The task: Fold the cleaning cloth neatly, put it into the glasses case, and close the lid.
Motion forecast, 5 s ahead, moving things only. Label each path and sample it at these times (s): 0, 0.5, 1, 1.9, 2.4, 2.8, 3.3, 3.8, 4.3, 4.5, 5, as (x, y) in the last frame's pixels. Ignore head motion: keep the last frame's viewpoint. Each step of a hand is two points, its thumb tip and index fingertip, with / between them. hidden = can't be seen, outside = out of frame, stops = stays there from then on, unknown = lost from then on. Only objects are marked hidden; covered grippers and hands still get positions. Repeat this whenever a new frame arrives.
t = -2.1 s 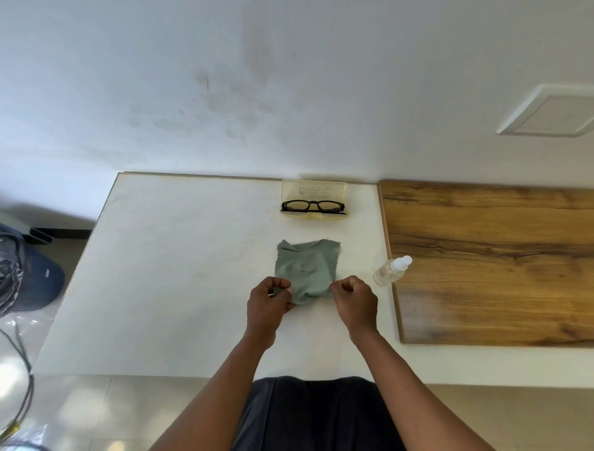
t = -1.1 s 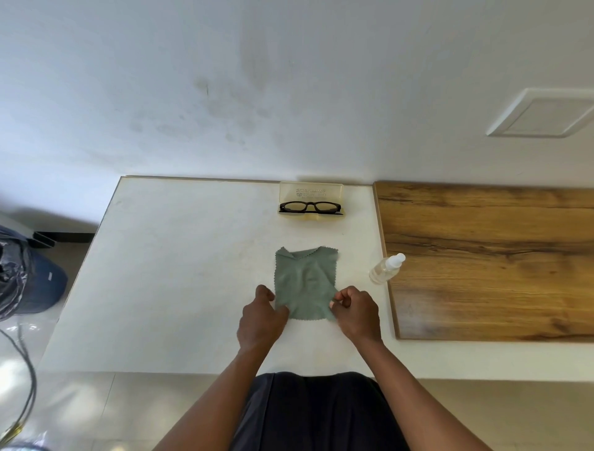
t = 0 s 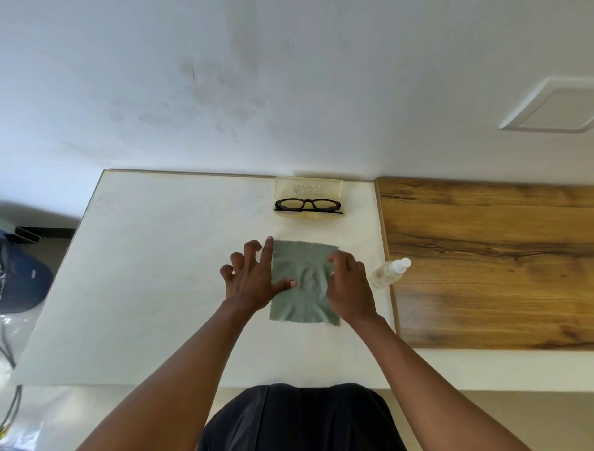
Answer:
green cleaning cloth: (304, 282) (303, 285) (303, 287) (304, 283) (304, 280) (304, 274) (304, 270) (306, 267) stops
left hand: (296, 281)/(270, 239) (284, 316)/(276, 298) (278, 322)/(269, 311) (269, 319)/(270, 319) (276, 311)/(282, 302) (275, 297)/(283, 291) (279, 275)/(284, 275) (274, 254)/(275, 264) (274, 241)/(274, 250) stops
right hand: (338, 278)/(331, 262) (330, 313)/(330, 292) (337, 317)/(334, 305) (335, 318)/(337, 321) (331, 312)/(324, 299) (334, 295)/(327, 289) (334, 279)/(329, 272) (335, 261)/(331, 261) (337, 250)/(334, 248) (336, 248)/(336, 246) (337, 251)/(338, 251)

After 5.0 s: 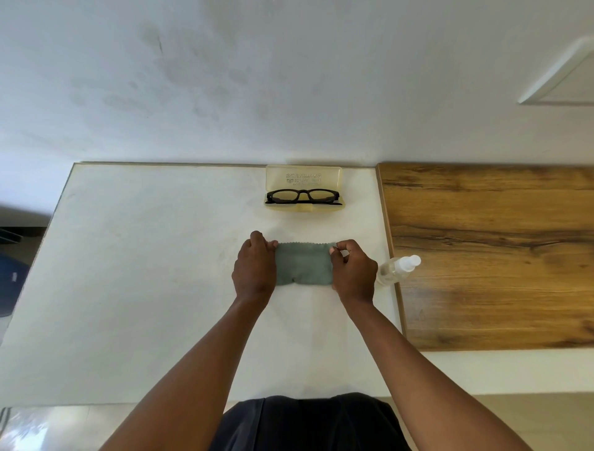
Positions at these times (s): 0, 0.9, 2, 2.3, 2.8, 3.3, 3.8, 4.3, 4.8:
left hand: (268, 239)/(262, 249) (262, 241)/(255, 251) (274, 276)/(272, 245) (274, 281)/(273, 261) (252, 285)/(269, 292) (251, 286)/(268, 279) (259, 257)/(261, 251) (260, 256)/(255, 250) (254, 275)/(273, 275)
right hand: (336, 247)/(337, 246) (339, 248)/(342, 251) (330, 282)/(331, 251) (332, 279)/(326, 259) (334, 286)/(325, 290) (334, 286)/(327, 284) (332, 258)/(331, 250) (333, 258)/(334, 257) (332, 276)/(324, 274)

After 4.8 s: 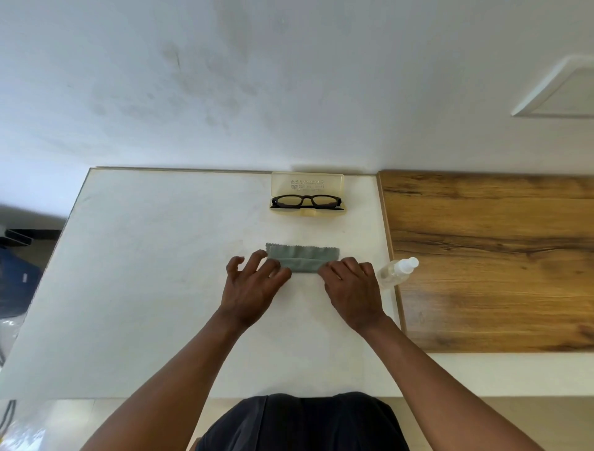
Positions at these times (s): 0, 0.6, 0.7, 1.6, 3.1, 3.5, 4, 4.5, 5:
green cleaning cloth: (303, 259) (303, 254) (303, 256) (304, 254) (303, 253) (319, 245) (316, 252) (320, 254) (321, 253)
left hand: (259, 275)/(278, 276) (268, 275)/(278, 269) (269, 271)/(278, 265) (269, 244)/(268, 249) (294, 240)/(275, 234) (320, 242)/(303, 220) (299, 246)/(292, 246) (311, 244)/(301, 258) (316, 245)/(306, 257)
right hand: (334, 278)/(327, 275) (332, 271)/(328, 271) (333, 268)/(330, 269) (334, 248)/(332, 248) (314, 274)/(309, 253) (326, 229)/(324, 235) (328, 245)/(336, 236) (330, 249)/(339, 245) (326, 252)/(334, 246)

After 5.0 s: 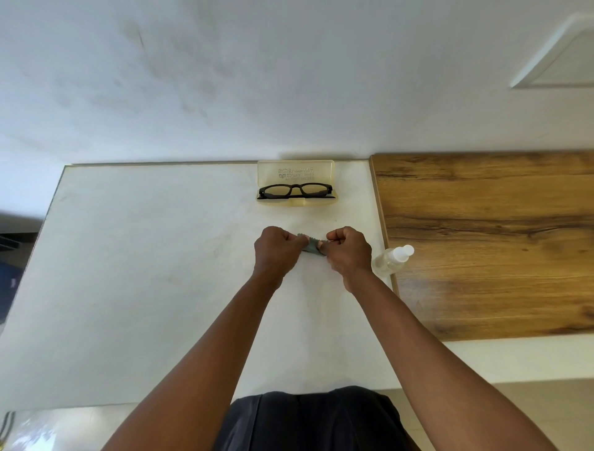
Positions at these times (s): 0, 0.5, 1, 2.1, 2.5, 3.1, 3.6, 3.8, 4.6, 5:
green cleaning cloth: (312, 245) (304, 240) (302, 239) (296, 191) (294, 181) (296, 196) (297, 196) (297, 195) (297, 198) hidden
translucent yellow glasses case: (296, 182) (296, 182) (296, 182) (296, 182) (296, 182) (296, 182) (296, 182) (293, 187) (289, 197) (291, 202)
left hand: (306, 237)/(296, 250) (297, 229)/(287, 235) (294, 233)/(283, 235) (281, 191)/(278, 185) (278, 181)/(284, 171) (278, 195)/(285, 186) (277, 193)/(282, 185) (272, 194)/(280, 186) (258, 207)/(259, 200) (256, 214)/(264, 199)
right hand: (317, 243)/(325, 237) (314, 225)/(319, 233) (308, 232)/(317, 228) (310, 184)/(315, 179) (307, 173)/(308, 171) (309, 188)/(310, 186) (316, 167)/(322, 151) (313, 166)/(313, 154) (324, 182)/(316, 171) (327, 211)/(319, 199)

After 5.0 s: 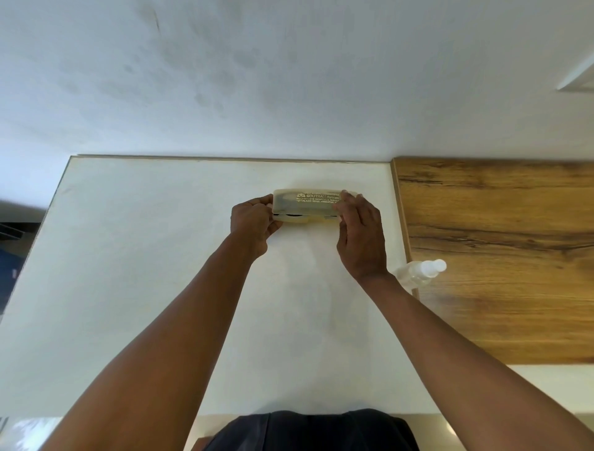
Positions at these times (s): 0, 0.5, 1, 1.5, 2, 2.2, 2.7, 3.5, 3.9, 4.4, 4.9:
translucent yellow glasses case: (312, 206) (314, 207) (313, 208) (315, 208) (314, 208) (312, 210) (314, 215) (313, 261) stops
black-framed eyeglasses: hidden hidden hidden hidden hidden hidden (315, 213) (313, 259) stops
left hand: (270, 216)/(280, 200) (275, 196)/(271, 189) (297, 225)/(295, 191) (288, 224)/(299, 197) (290, 225)/(298, 199) (296, 223)/(294, 201) (280, 210)/(269, 202) (272, 256)/(263, 245) (272, 257)/(260, 248) (325, 275)/(328, 276) (407, 277)/(399, 253)
right hand: (347, 216)/(338, 203) (330, 226)/(328, 195) (333, 221)/(334, 194) (330, 223)/(334, 197) (327, 221)/(332, 201) (327, 214)/(331, 203) (332, 209)/(353, 198) (342, 254)/(357, 239) (344, 254)/(359, 241) (363, 291)/(359, 288) (421, 291)/(435, 270)

